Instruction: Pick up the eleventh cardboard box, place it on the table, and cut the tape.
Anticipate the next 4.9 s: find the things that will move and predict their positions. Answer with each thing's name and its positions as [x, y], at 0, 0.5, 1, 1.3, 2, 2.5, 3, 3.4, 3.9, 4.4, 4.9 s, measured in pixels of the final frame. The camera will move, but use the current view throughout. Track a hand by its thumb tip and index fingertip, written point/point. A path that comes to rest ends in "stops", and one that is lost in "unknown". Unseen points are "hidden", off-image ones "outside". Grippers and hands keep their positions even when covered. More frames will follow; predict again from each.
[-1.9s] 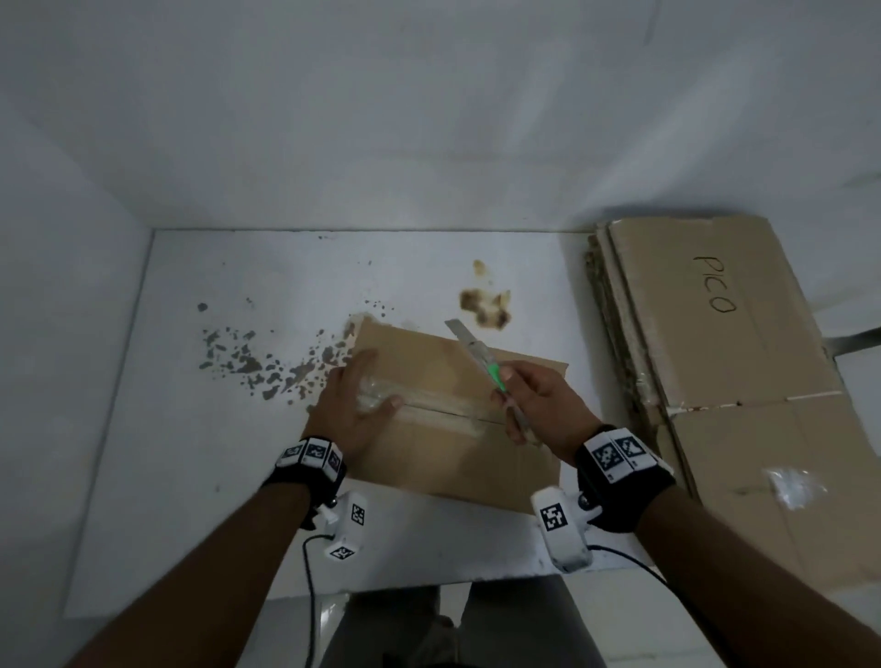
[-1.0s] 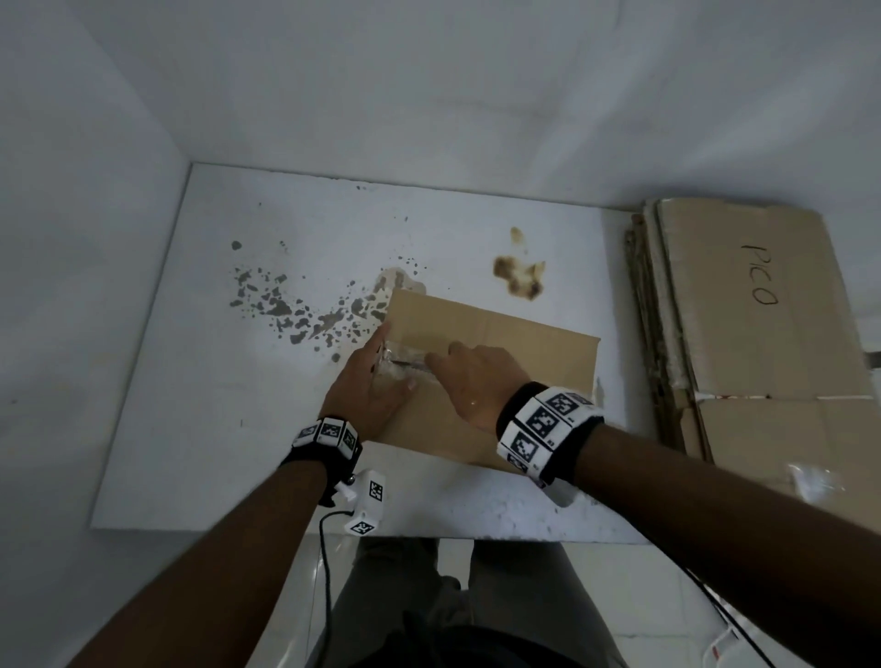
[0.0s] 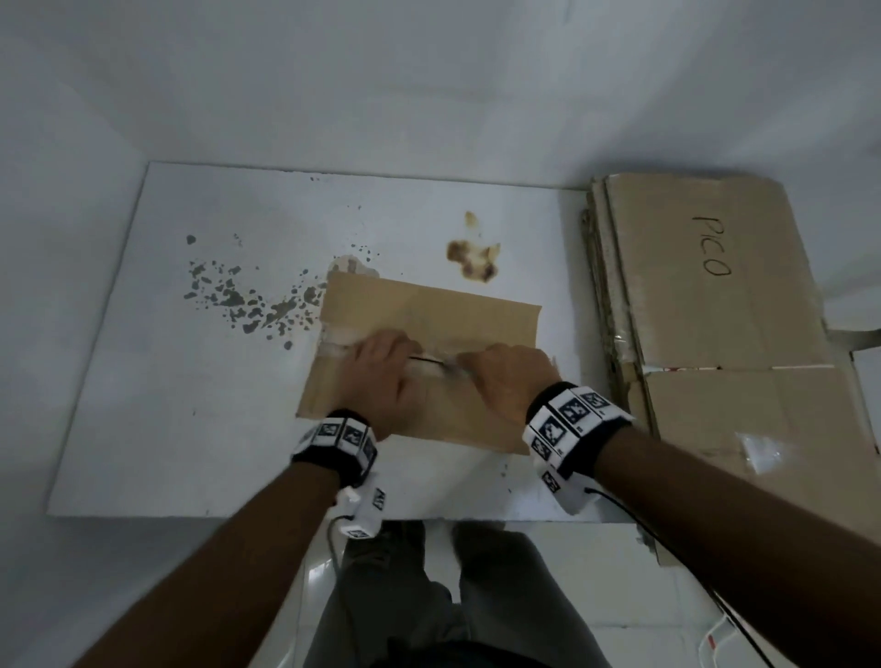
cardboard box with dark NAGA print: [424, 362] [428, 363] [436, 362] [443, 364] [425, 359] [425, 358] [422, 370] [430, 391] [422, 402] [366, 368] [356, 392]
utility knife with green slider: [454, 365] [570, 378] [593, 387] [585, 434] [596, 383] [607, 406] [477, 289] [512, 377] [491, 295] [534, 299] [515, 371]
left hand: [408, 380]/[412, 352] [445, 386]/[424, 365] [507, 383]/[478, 374] [503, 374]/[477, 373] [484, 360]/[468, 328] [463, 363]/[460, 330] [424, 388]/[354, 422] [437, 400]/[364, 331] [422, 409]/[364, 334] [371, 366]/[386, 299] [422, 368]/[383, 322]
right hand: [478, 372]/[450, 358] [590, 379]/[569, 389] [589, 390]/[572, 374] [572, 424]/[555, 413] [584, 385]/[575, 373] [596, 409]/[587, 402] [482, 302]/[490, 292] [510, 392]/[513, 384] [481, 297]/[496, 287] [532, 307]/[536, 328] [514, 362]/[515, 387]

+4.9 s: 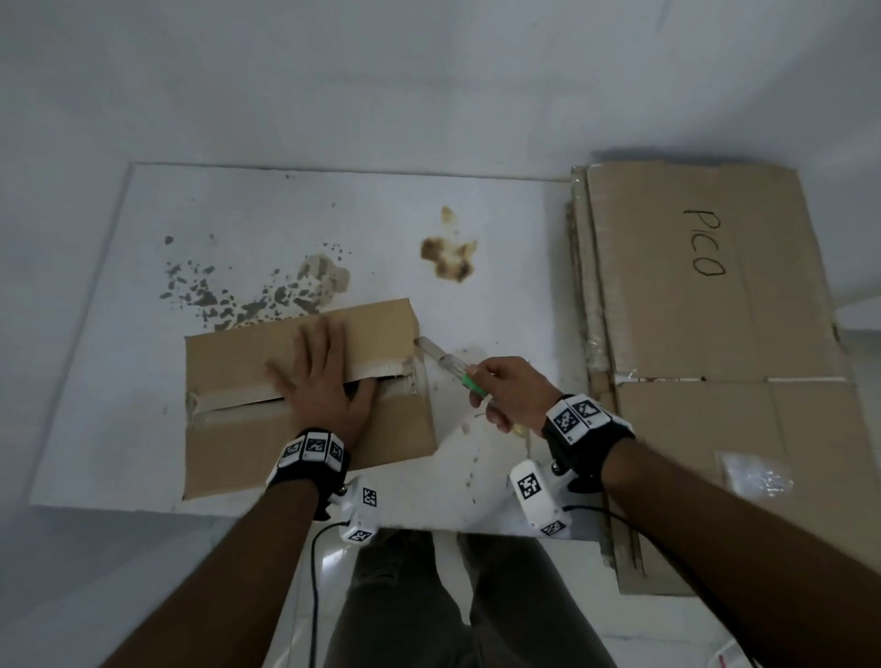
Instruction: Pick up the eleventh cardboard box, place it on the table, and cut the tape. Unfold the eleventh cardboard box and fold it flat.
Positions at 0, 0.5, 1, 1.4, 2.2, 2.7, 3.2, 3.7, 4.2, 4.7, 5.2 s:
cardboard box with dark NAGA print: [306, 397] [307, 393] [305, 390] [308, 382] [310, 376] [332, 363] [351, 358] [379, 278] [341, 302] [250, 290] [185, 299]
utility knife with green slider: [465, 379] [464, 365] [455, 373] [464, 377] [493, 398] [505, 348] [517, 363] [527, 377] stops
left hand: [375, 373]/[339, 324] [371, 372]/[339, 326] [370, 366]/[337, 324] [361, 362]/[344, 312] [412, 430]/[363, 367] [428, 418]/[387, 372] [353, 433]/[333, 396] [316, 265]/[318, 283] [293, 416]/[274, 374] [193, 341]/[180, 323] [151, 317]/[138, 300]
right hand: [471, 368]/[473, 394] [472, 355]/[480, 389] [459, 359]/[473, 392] [471, 362]/[498, 390] [485, 408]/[484, 384] [513, 358]/[512, 355] [522, 405]/[514, 363] [409, 357]/[416, 333] [391, 316]/[440, 292] [341, 291]/[326, 291] [282, 385]/[302, 378]

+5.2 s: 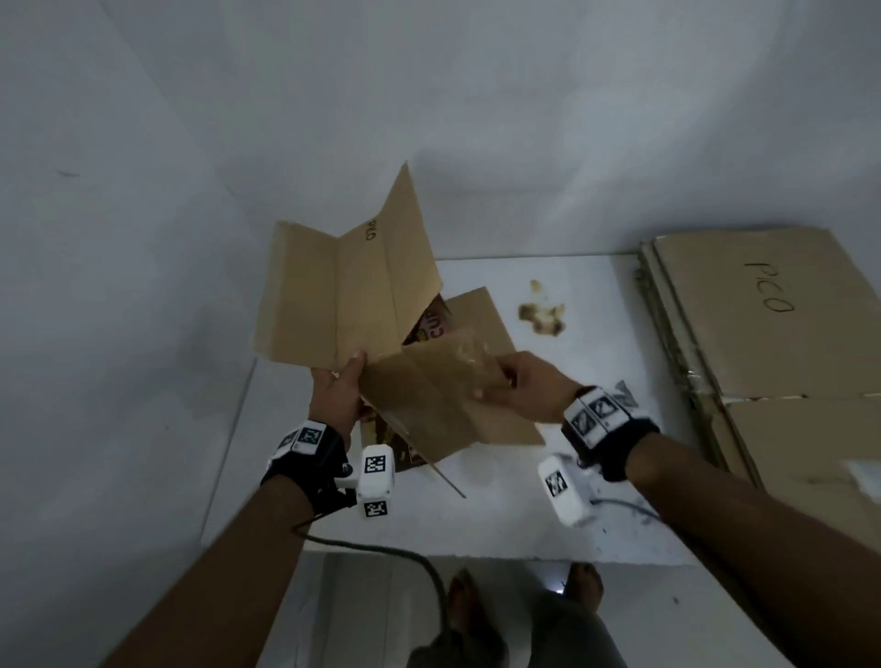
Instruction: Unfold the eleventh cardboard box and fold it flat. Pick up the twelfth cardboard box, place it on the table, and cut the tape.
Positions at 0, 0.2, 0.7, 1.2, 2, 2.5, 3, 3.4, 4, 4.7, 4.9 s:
cardboard box with dark NAGA print: [392, 337] [431, 350] [419, 372] [429, 408] [430, 400] [433, 395] [523, 360] [830, 369] [815, 383] hidden hidden
left hand: [364, 353]/[343, 346] [416, 356]/[397, 364] [419, 371]/[423, 392] [348, 406]/[321, 409] [436, 350]/[397, 319] [431, 458]/[357, 433] [491, 410]/[466, 437] [813, 438]/[744, 389] outside/[816, 420] outside/[834, 519] [828, 533]/[771, 503]
right hand: [471, 396]/[480, 393] [482, 382]/[477, 385] [460, 396]/[451, 381] [492, 379]/[488, 364] [432, 342]/[447, 312] [457, 444]/[496, 397] [640, 377]/[649, 372] outside outside outside [871, 535]/outside

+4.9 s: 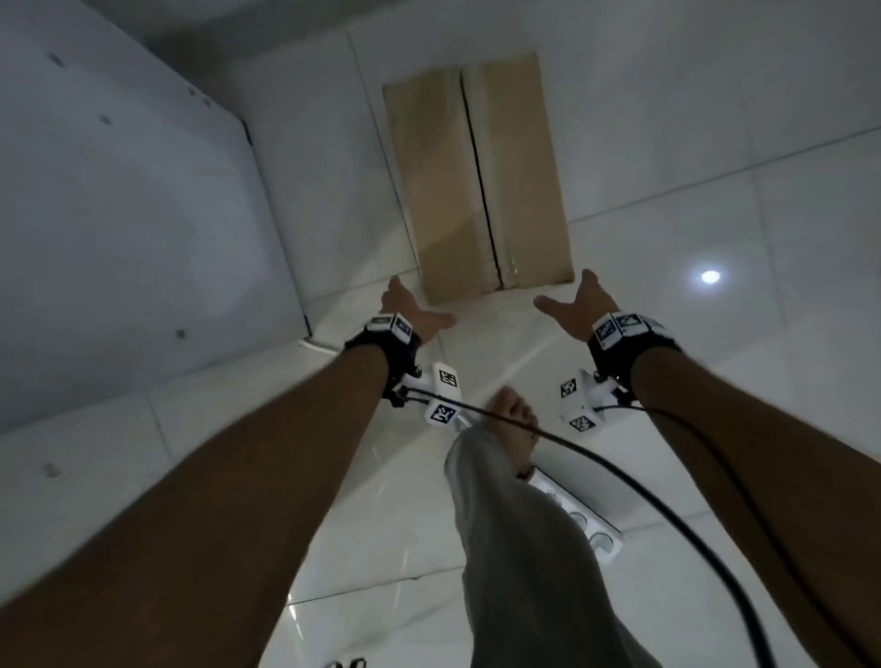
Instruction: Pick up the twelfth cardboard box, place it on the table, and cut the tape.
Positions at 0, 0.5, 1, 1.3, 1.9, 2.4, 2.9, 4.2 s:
cardboard box with green print and torn strip: [478, 182] [612, 5] hidden hidden hidden hidden hidden hidden
left hand: [460, 316]/[394, 280] [694, 135]/outside unknown
right hand: [533, 295]/[587, 269] outside unknown

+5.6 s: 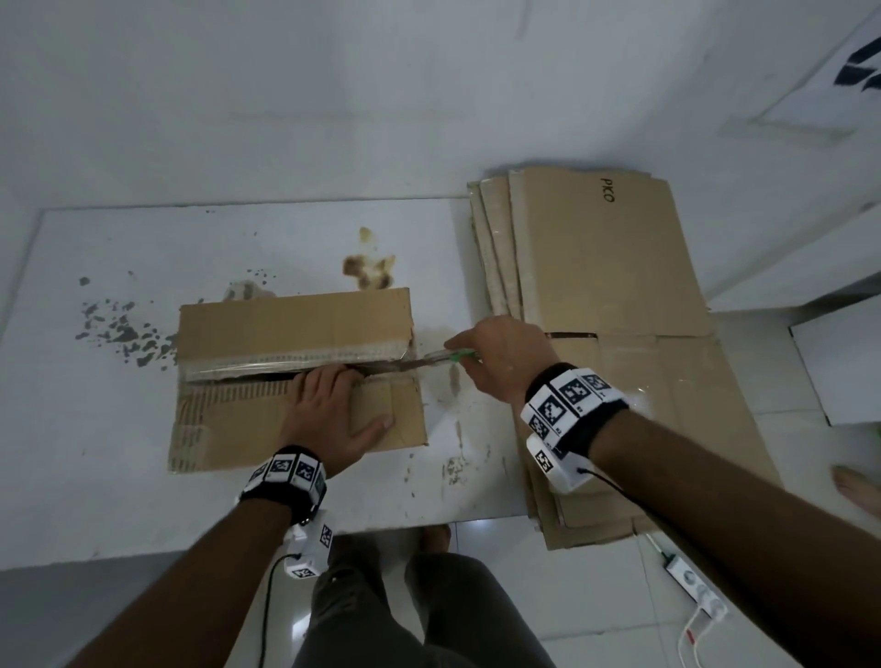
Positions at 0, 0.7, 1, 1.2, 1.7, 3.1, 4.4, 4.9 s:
utility knife with green slider: [454, 355] [442, 361] [456, 372] [473, 409] [461, 373] [428, 350] [299, 359] [367, 330]
cardboard box with green print and torn strip: [297, 377] [298, 375] [301, 375] [302, 372] [304, 379] [304, 381] [306, 418] [255, 423]
left hand: [388, 418]/[360, 385] [389, 412]/[353, 378] [387, 410]/[352, 375] [381, 390]/[351, 373] [376, 367]/[358, 325] [297, 405]/[291, 389] [303, 423]/[216, 359] [246, 403]/[235, 347]
right hand: [465, 352]/[443, 339] [472, 366]/[451, 368] [461, 383]/[451, 371] [473, 413]/[466, 402] [464, 376]/[459, 365] [423, 357]/[441, 367] [317, 348]/[321, 347] [381, 334]/[395, 359]

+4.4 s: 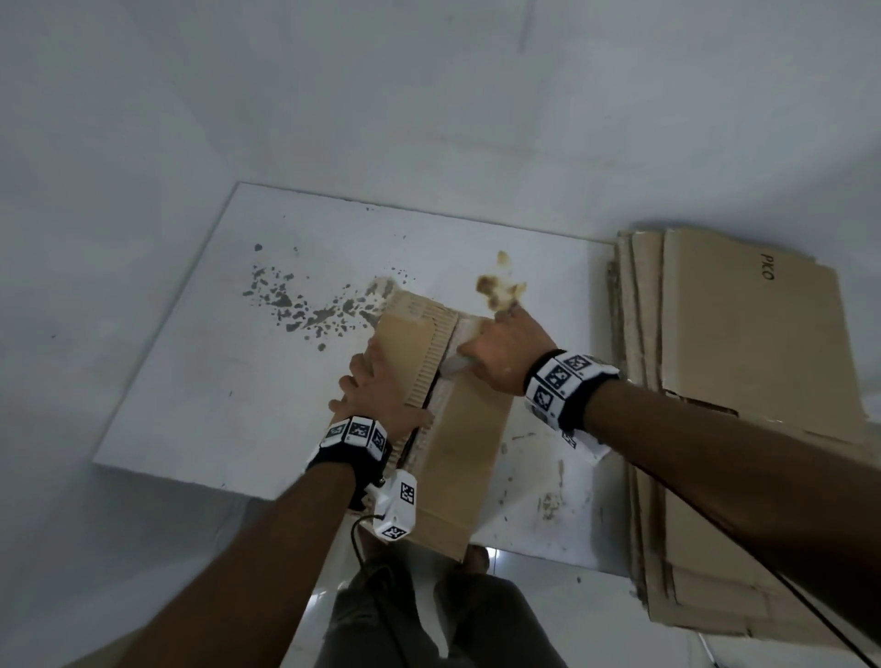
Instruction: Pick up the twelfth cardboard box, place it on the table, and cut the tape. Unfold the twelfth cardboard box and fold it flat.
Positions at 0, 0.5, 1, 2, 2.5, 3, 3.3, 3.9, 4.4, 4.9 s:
utility knife with green slider: [457, 364] [515, 351] [509, 429] [504, 403] [540, 390] [535, 419] hidden hidden hidden [538, 449]
cardboard box with green print and torn strip: [434, 417] [391, 409] [358, 406] [373, 372] [385, 344] [372, 372] [440, 326] [414, 306] [392, 289] [383, 299]
left hand: [431, 422]/[369, 343] [389, 390]/[389, 336] [486, 423]/[427, 377] [463, 443]/[430, 392] [463, 380]/[433, 359] [378, 445]/[352, 417] [432, 328]/[421, 331] [389, 394]/[335, 329] [365, 346]/[314, 330] [362, 355]/[305, 345]
right hand: [470, 357]/[467, 356] [525, 358]/[529, 384] [513, 415]/[499, 427] [510, 399]/[530, 430] [549, 410]/[541, 401] [537, 439]/[536, 409] [493, 376]/[509, 373] [470, 305]/[509, 289] [363, 338]/[379, 296] [409, 401]/[436, 423]

